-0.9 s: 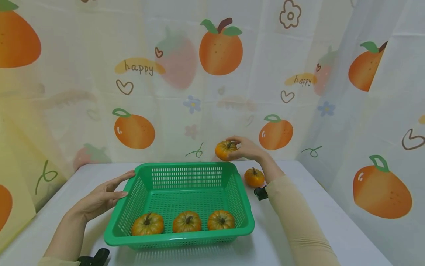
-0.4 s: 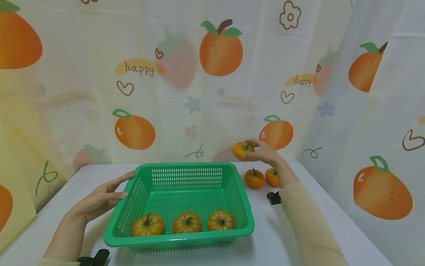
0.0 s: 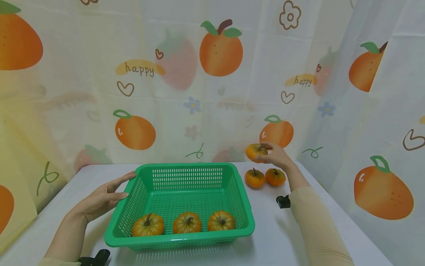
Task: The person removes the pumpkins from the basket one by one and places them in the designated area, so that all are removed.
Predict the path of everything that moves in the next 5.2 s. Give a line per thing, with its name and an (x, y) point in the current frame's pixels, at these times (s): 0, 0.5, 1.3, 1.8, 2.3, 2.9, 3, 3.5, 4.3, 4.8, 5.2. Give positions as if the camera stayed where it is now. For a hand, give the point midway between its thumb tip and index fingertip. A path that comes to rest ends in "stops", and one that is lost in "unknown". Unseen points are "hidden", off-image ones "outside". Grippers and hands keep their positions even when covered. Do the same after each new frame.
small orange pumpkin: (256, 152) (271, 157) (288, 164) (296, 169) (297, 176) stops
right hand: (253, 150) (267, 154) (286, 162) (293, 168) (295, 174) (294, 176) (294, 177) (295, 175) (303, 153) (279, 138) (257, 135)

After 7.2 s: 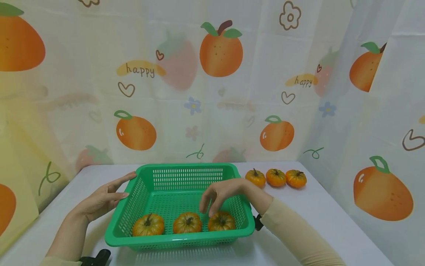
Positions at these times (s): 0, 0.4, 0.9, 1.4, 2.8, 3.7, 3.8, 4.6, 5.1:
small orange pumpkin: (222, 222) (222, 222) (221, 222) (218, 219) (220, 199) (238, 190) (241, 190) (258, 188) (264, 195)
right hand: (202, 212) (206, 220) (207, 223) (203, 217) (209, 190) (230, 181) (232, 181) (250, 180) (256, 185)

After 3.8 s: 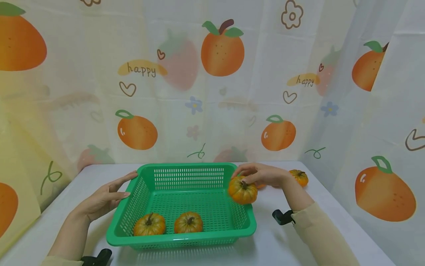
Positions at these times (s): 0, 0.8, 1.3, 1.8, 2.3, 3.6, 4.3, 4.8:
small orange pumpkin: (242, 190) (260, 188) (266, 195) (268, 202) (267, 204) stops
right hand: (234, 181) (252, 179) (257, 184) (260, 191) (258, 194) (259, 190) (259, 177) (248, 167)

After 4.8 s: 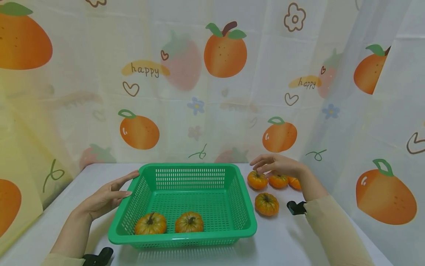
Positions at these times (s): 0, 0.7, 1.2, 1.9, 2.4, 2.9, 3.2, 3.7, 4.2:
right hand: (249, 168) (225, 160) (205, 162) (185, 175) (178, 189) (176, 205) (178, 211) (180, 217) (180, 218)

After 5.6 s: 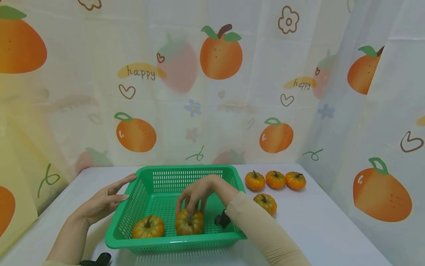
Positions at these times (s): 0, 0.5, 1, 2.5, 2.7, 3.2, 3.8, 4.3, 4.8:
small orange pumpkin: (189, 222) (189, 209) (201, 193) (238, 179) (244, 177) (259, 178) (276, 183) (286, 190) (289, 196)
right hand: (179, 214) (179, 200) (192, 183) (232, 169) (237, 168) (251, 168) (267, 174) (278, 180) (281, 188)

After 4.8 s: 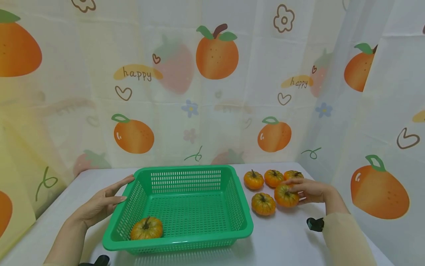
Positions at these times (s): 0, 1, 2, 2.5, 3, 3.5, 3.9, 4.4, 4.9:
right hand: (279, 186) (279, 190) (283, 188) (281, 174) (269, 160) (250, 151) (228, 149) (198, 155) (174, 167)

